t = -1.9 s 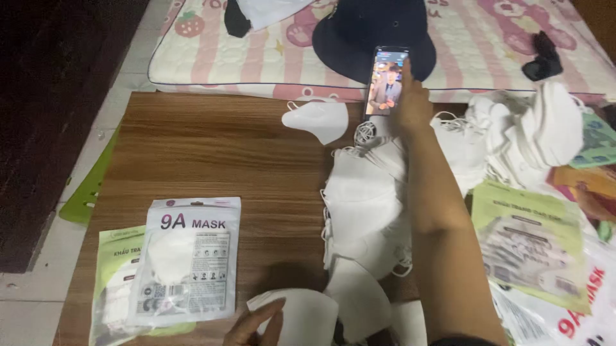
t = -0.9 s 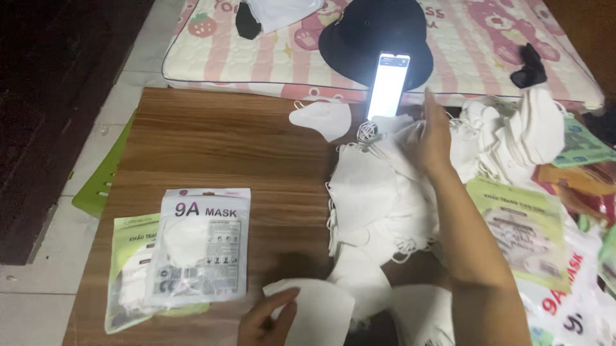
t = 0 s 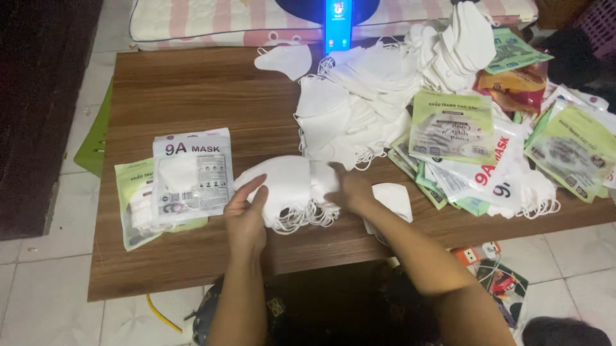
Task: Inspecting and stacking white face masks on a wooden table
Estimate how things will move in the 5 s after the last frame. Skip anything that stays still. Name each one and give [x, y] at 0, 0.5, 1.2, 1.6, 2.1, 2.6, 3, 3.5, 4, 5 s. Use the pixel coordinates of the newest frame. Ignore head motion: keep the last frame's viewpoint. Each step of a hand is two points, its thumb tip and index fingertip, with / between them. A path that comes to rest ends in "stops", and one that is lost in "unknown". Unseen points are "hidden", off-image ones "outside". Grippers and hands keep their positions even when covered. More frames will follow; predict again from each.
stack of white face masks: [279, 185] [293, 171] [296, 170] [289, 170] [297, 178] [308, 184] [306, 181] [304, 180] [303, 179] [293, 181]
small stack of white face masks: [325, 183] [352, 161] [346, 157] [354, 149] stops
white face mask: hidden hidden hidden [341, 158] [320, 192] [316, 186] [313, 183] [311, 182] [310, 182] hidden
white face mask: hidden hidden hidden hidden hidden hidden hidden hidden [344, 157] [322, 186]
left hand: [267, 188]/[261, 175] [285, 174]/[282, 163] [287, 167]/[286, 158] [284, 169]/[283, 161] [300, 176]/[300, 173] [295, 173]/[296, 173] stops
right hand: [327, 198]/[332, 165] [355, 171]/[361, 139] [353, 164]/[353, 145] [353, 153]/[351, 146] [319, 176]/[317, 170] [348, 155]/[349, 144] [350, 165]/[358, 143] [354, 163]/[358, 147] [355, 160]/[358, 150] [332, 173]/[333, 165]

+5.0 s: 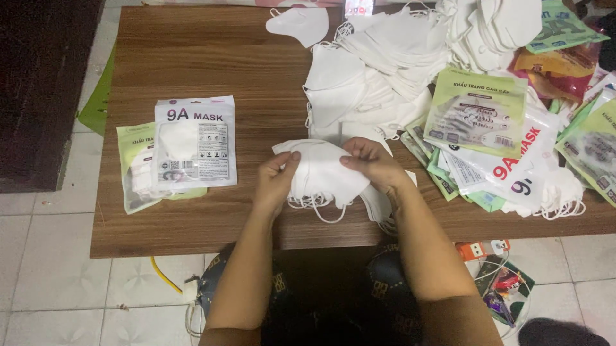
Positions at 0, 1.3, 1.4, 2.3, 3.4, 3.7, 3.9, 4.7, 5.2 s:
stack of white face masks: [298, 165] [318, 171] [318, 171] [306, 168] [327, 179] [327, 176] [327, 176] [326, 168] [315, 160]
white face mask: hidden hidden [358, 141] [333, 173] [334, 180] [334, 177] [334, 177] [330, 168] hidden
left hand: [298, 153]/[303, 155] [308, 161]/[311, 161] [308, 160]/[312, 161] [302, 157]/[305, 158] [314, 164]/[316, 163] [313, 160]/[314, 160] [313, 162]/[311, 159] [305, 155]/[311, 156] [295, 149]/[300, 147]
right hand: [341, 160]/[343, 151] [366, 152]/[376, 134] [366, 152]/[375, 132] [338, 162]/[337, 153] [367, 152]/[374, 134] [365, 152]/[372, 136] [366, 151]/[373, 135] [364, 154]/[368, 143] [370, 146]/[368, 138]

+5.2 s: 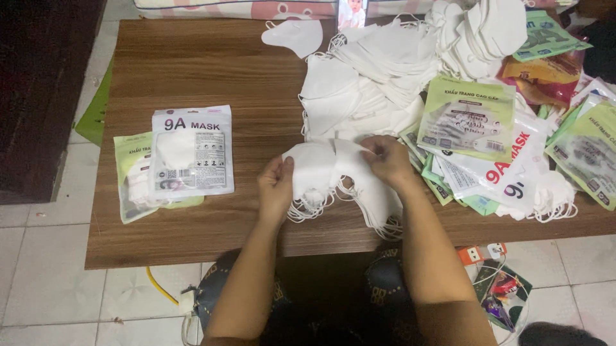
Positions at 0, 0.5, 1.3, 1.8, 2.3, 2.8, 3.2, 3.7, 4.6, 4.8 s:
white face mask: [354, 163] [349, 165] [320, 179] [322, 181] [313, 173] [312, 174] hidden hidden hidden hidden
white face mask: hidden hidden hidden hidden hidden hidden [356, 147] [321, 191] [318, 184] [318, 183]
left hand: [290, 157]/[295, 155] [287, 158]/[293, 156] [301, 162]/[305, 157] [311, 175]/[317, 165] [300, 168]/[303, 157] [300, 168]/[302, 157] [296, 165]/[299, 156] [313, 169]/[314, 164] [301, 163]/[305, 162] [301, 164]/[303, 164]
right hand: [363, 153]/[362, 145] [356, 153]/[355, 146] [317, 179]/[328, 142] [319, 174]/[324, 158] [356, 161]/[367, 136] [359, 158]/[367, 142] [375, 138]/[377, 132] [321, 174]/[321, 166] [355, 159]/[363, 138] [356, 159]/[364, 141]

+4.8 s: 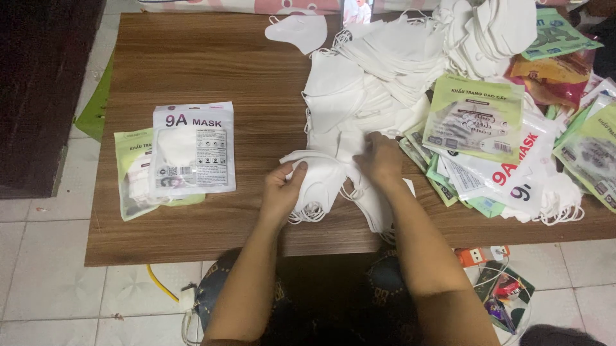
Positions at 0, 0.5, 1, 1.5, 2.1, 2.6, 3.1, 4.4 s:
stack of white face masks: [316, 177] [312, 175] [301, 171] [305, 174] [316, 176] [317, 177] [316, 176] [308, 173]
white face mask: hidden [360, 147] [335, 185] [332, 196] [321, 181] [322, 182] [321, 181] hidden
white face mask: hidden hidden hidden hidden hidden hidden [352, 149] [327, 188]
left hand: [304, 163]/[307, 162] [297, 161]/[303, 161] [298, 162]/[303, 162] [316, 168]/[323, 170] [302, 161]/[308, 160] [304, 161]/[310, 165] [303, 163]/[311, 164] [309, 164]/[319, 172]
right hand: [360, 158]/[368, 140] [369, 140]/[376, 133] [332, 178]/[333, 165] [321, 184]/[323, 177] [354, 160]/[363, 141] [358, 162]/[361, 148] [359, 162]/[362, 151] [327, 173]/[330, 168]

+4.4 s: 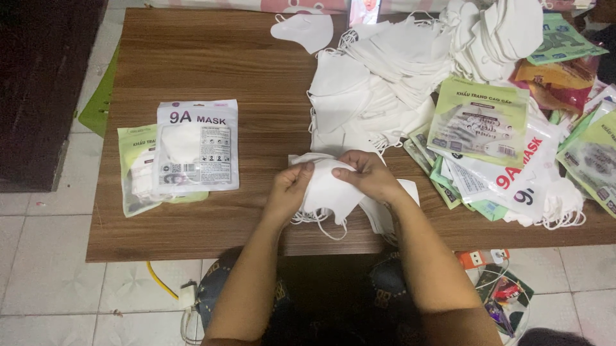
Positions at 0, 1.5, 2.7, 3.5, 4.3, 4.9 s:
white face mask: [331, 188] [316, 168] hidden hidden hidden hidden
white face mask: hidden [368, 146] [325, 175] [324, 176] hidden hidden
white face mask: hidden hidden hidden [343, 139] [356, 143] [358, 145]
left hand: [313, 164]/[323, 172] [298, 156]/[302, 156] [303, 162]/[306, 160] [305, 161]/[310, 161] [303, 162]/[307, 161] [287, 156]/[292, 153]
right hand: [331, 173]/[334, 168] [386, 136]/[390, 130] [357, 152]/[364, 136] [349, 155]/[355, 149] [382, 139]/[383, 135] [391, 146]/[378, 128]

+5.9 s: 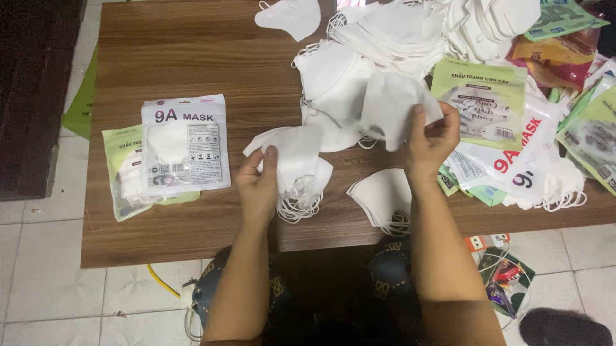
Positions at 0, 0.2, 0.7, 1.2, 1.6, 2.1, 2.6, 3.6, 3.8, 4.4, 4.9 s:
stack of white face masks: [289, 154] [299, 160] [300, 175] [302, 171] [303, 170] [278, 144] [269, 147] [319, 170] [317, 169] [292, 162] [291, 160]
small stack of white face masks: [316, 179] [316, 179] [316, 179] [316, 179] [316, 179] [316, 179] [303, 183] [370, 152] [376, 149] stops
white face mask: [397, 108] [343, 142] [318, 165] [323, 164] [329, 186] [284, 144] [273, 148] hidden hidden hidden hidden
white face mask: hidden hidden hidden hidden hidden hidden hidden hidden [368, 145] [333, 171] [329, 176]
left hand: [274, 149]/[280, 146] [289, 156]/[295, 153] [305, 166]/[312, 160] [295, 159]/[301, 157] [301, 163]/[307, 160] [263, 149]/[264, 143] [243, 146]/[244, 142] [302, 155]/[303, 154] [306, 159]/[304, 155] [303, 152]/[307, 150] [315, 160]/[316, 154]
right hand: [419, 107]/[431, 106] [356, 133]/[366, 114] [316, 166]/[317, 154] [338, 155]/[340, 149] [329, 164]/[329, 156] [325, 147]/[329, 142] [295, 196]/[303, 159] [375, 150]/[384, 130] [373, 146]/[384, 133] [335, 163]/[341, 154] [326, 166]/[332, 156]

